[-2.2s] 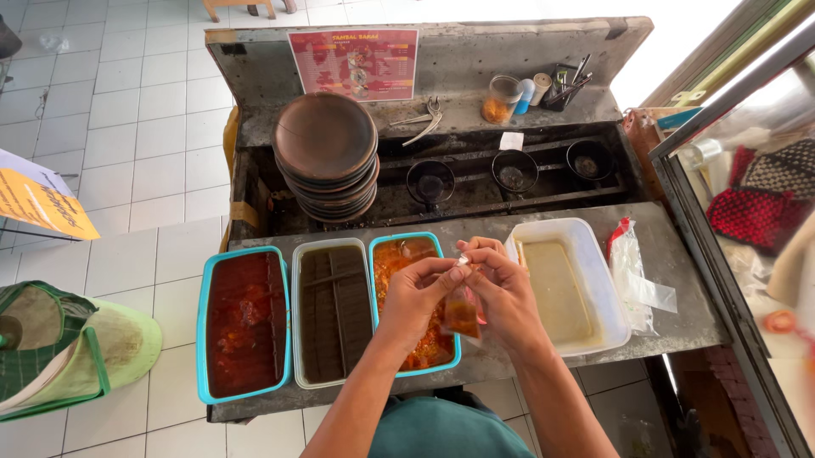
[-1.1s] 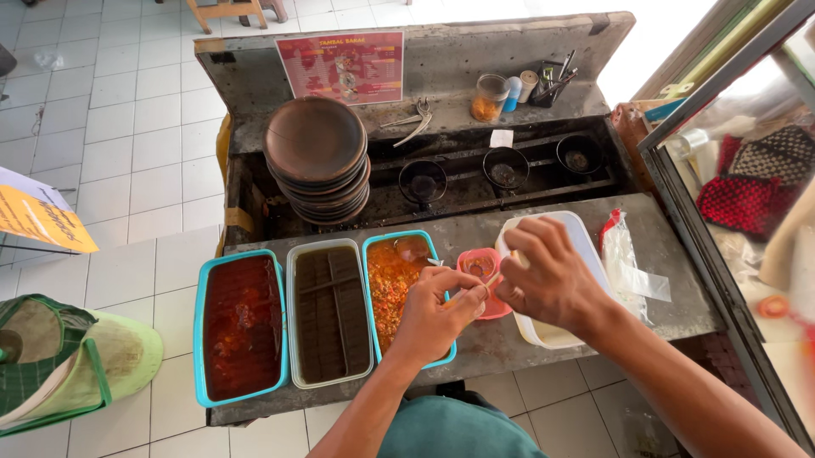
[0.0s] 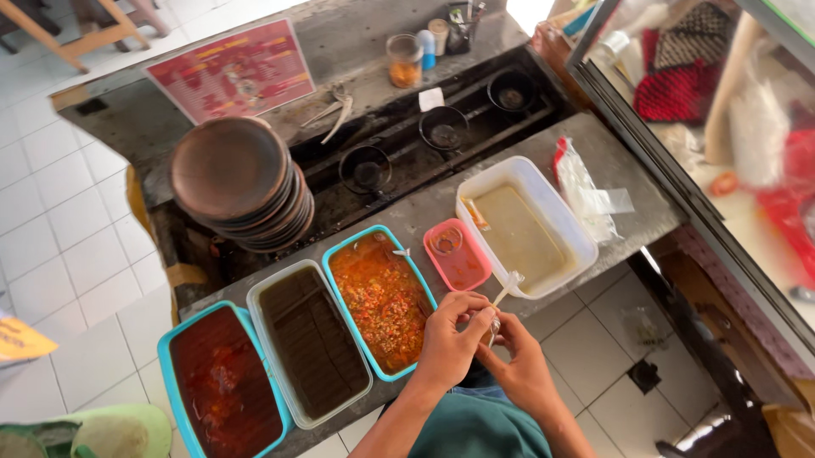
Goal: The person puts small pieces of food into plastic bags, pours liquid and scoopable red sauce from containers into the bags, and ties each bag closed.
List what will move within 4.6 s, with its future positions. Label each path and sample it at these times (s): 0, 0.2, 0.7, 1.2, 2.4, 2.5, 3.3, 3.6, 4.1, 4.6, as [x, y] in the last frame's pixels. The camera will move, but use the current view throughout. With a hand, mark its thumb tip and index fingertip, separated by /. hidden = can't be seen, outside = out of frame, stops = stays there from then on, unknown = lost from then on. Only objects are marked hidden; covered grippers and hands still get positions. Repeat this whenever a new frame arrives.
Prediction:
small tied sauce bag: [493, 324] [512, 309] [551, 232] [519, 198] [511, 201] [510, 202] [487, 204] stops
small tied sauce bag: [475, 212] [475, 212] [475, 212] hidden [468, 159] [468, 159] [486, 188] stops
left hand: [486, 313]/[490, 310] [490, 294]/[492, 288] [495, 229]/[489, 232] [477, 214]/[475, 208] [476, 190]/[476, 188] [476, 189]/[477, 184] [454, 211]/[436, 208] [459, 213]/[442, 211] [470, 224]/[460, 223] [486, 236]/[476, 235]
right hand: [473, 344]/[480, 313] [499, 327]/[507, 302] [543, 245]/[543, 233] [515, 211]/[512, 195] [508, 216]/[505, 193] [507, 216]/[504, 194] [484, 223]/[483, 191] [483, 220]/[484, 201] [482, 227]/[488, 196] [489, 228]/[485, 194]

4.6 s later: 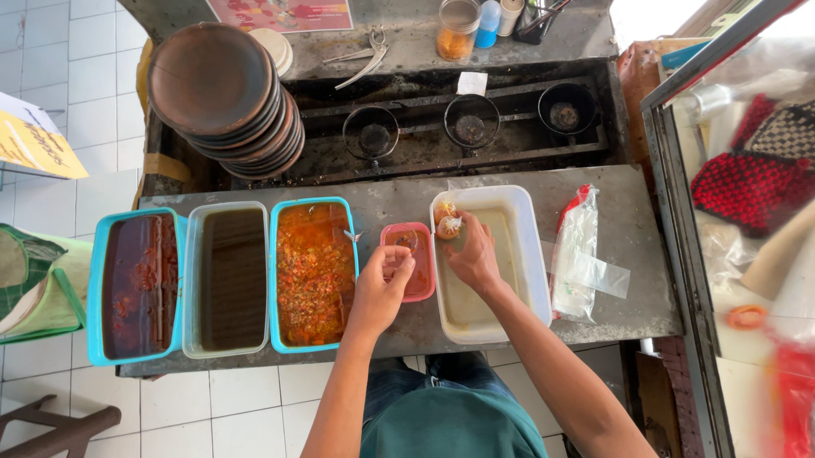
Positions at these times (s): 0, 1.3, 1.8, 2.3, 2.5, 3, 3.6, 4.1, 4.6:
empty clear plastic bag: [595, 274] [595, 274] [583, 264] [621, 277] [652, 298] [594, 330] [403, 320] [351, 316] [348, 296]
left hand: [412, 261]/[408, 255] [498, 350]/[491, 346] [616, 299]/[608, 281] [626, 287]/[626, 281] [644, 301]/[642, 297] [589, 350]/[582, 337] [397, 362]/[385, 357] [346, 352]/[332, 342] [356, 342]/[346, 338]
right hand: [447, 248]/[458, 212] [540, 351]/[559, 339] [627, 366]/[651, 352] [658, 342]/[655, 333] [671, 335]/[663, 325] [598, 325]/[598, 321] [418, 348]/[428, 341] [360, 349]/[372, 341] [368, 344]/[385, 340]

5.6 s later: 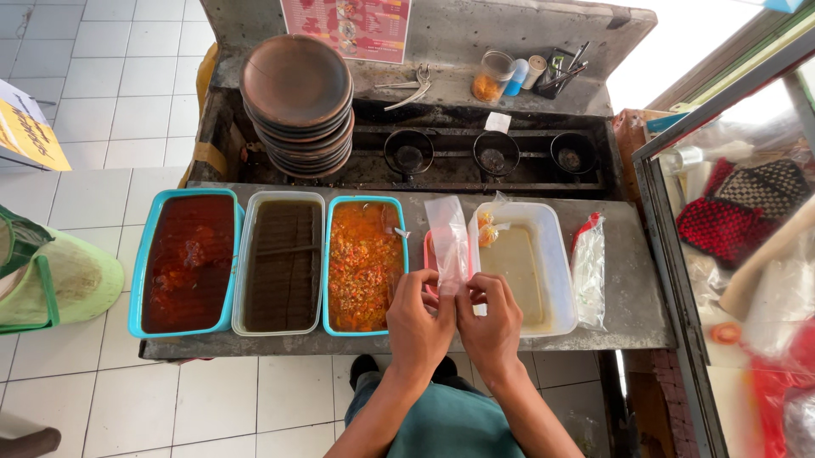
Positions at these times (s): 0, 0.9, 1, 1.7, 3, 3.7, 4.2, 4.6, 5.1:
empty clear plastic bag: [448, 242] [462, 239] [471, 235] [454, 281] [486, 256] [475, 247] [450, 248] [452, 251] [460, 247]
left hand: [451, 286]/[438, 276] [448, 283]/[440, 274] [448, 281]/[444, 275] [433, 285]/[438, 301] [474, 288]/[463, 289] [475, 288]/[467, 285] [460, 271]/[459, 276] [471, 286]/[462, 284] [464, 290]/[457, 287]
right hand: [460, 287]/[472, 282] [464, 281]/[476, 276] [462, 283]/[472, 277] [466, 300]/[475, 297] [498, 279]/[505, 277] [496, 277]/[507, 273] [483, 286]/[499, 279] [482, 286]/[492, 284] [470, 295]/[478, 290]

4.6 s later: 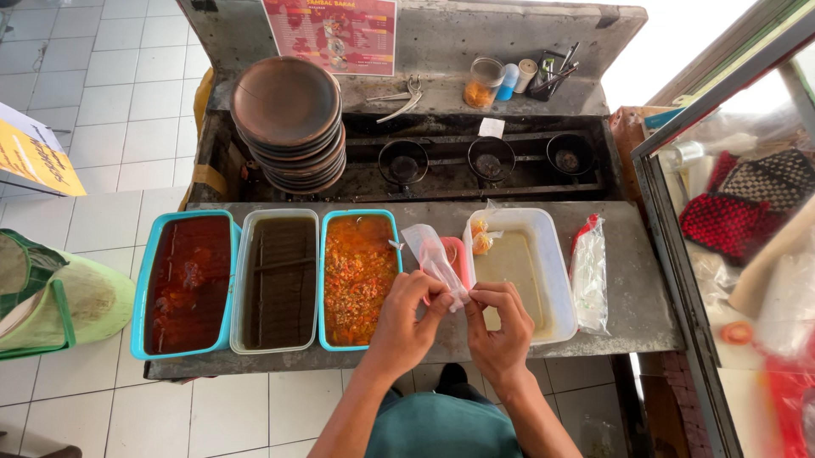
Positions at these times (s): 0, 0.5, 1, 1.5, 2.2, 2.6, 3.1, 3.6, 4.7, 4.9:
empty clear plastic bag: [434, 262] [442, 258] [442, 273] [478, 266] [476, 265] [443, 271] [439, 278] [436, 266] [452, 263] [451, 262]
left hand: [453, 297]/[445, 295] [447, 301]/[441, 298] [434, 285]/[429, 293] [457, 292]/[440, 283] [467, 289]/[459, 285] [440, 269]/[448, 272] [447, 276]/[449, 279] [445, 276]/[447, 274] [440, 294]/[440, 295] [459, 297]/[458, 295]
right hand: [467, 296]/[475, 294] [454, 305]/[460, 300] [453, 311]/[452, 304] [484, 285]/[494, 282] [488, 279]/[497, 282] [470, 288]/[484, 277] [464, 298]/[468, 282] [462, 301]/[461, 292] [471, 296]/[468, 284] [469, 297]/[465, 284]

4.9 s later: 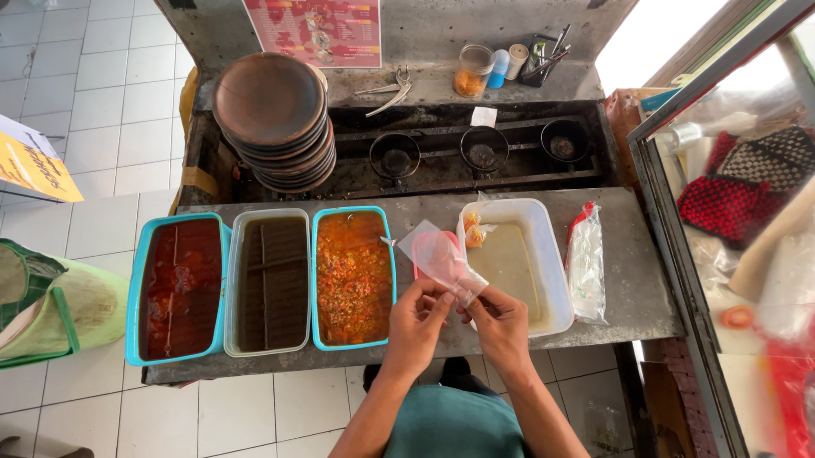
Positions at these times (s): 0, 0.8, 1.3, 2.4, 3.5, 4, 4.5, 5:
empty clear plastic bag: [442, 261] [418, 293] [405, 293] [415, 320] [350, 313] [412, 291] [376, 304] [364, 328]
cut plastic bottle funnel: [433, 250] [433, 250] [433, 250] [433, 250] [443, 257] [483, 268] [479, 284] [456, 299]
left hand: [450, 296]/[449, 294] [371, 265]/[385, 271] [362, 264]/[372, 270] [421, 323]/[419, 308] [379, 314]/[364, 305] [441, 296]/[418, 287] [459, 297]/[444, 281] [453, 314]/[438, 301]
right hand: [461, 295]/[457, 283] [445, 321]/[429, 299] [426, 316]/[432, 320] [416, 329]/[411, 322] [430, 266]/[462, 223] [505, 280]/[510, 242] [505, 295]/[506, 262] [471, 323]/[493, 257]

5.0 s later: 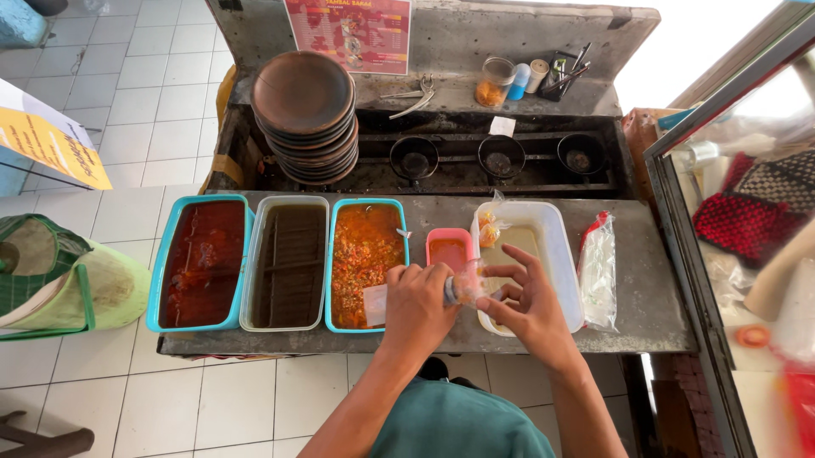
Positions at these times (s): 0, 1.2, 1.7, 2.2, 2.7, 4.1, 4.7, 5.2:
empty clear plastic bag: [378, 303] [316, 332] [269, 277] [257, 268] [258, 260] [250, 255] [253, 253] [240, 251]
cut plastic bottle funnel: [466, 288] [331, 318] [303, 270] [295, 264] [294, 255] [285, 253] [292, 250] [279, 247]
left hand: [463, 298]/[450, 283] [348, 313]/[335, 321] [300, 266]/[282, 271] [286, 261]/[276, 266] [286, 255]/[273, 260] [278, 251]/[265, 257] [281, 249]/[268, 254] [267, 246]/[255, 250]
right hand: [481, 304]/[506, 246] [400, 231]/[417, 217] [391, 233]/[403, 237] [370, 234]/[379, 236] [370, 237]/[378, 240] [369, 235]/[375, 237] [372, 237]/[379, 238] [380, 232]/[389, 236]

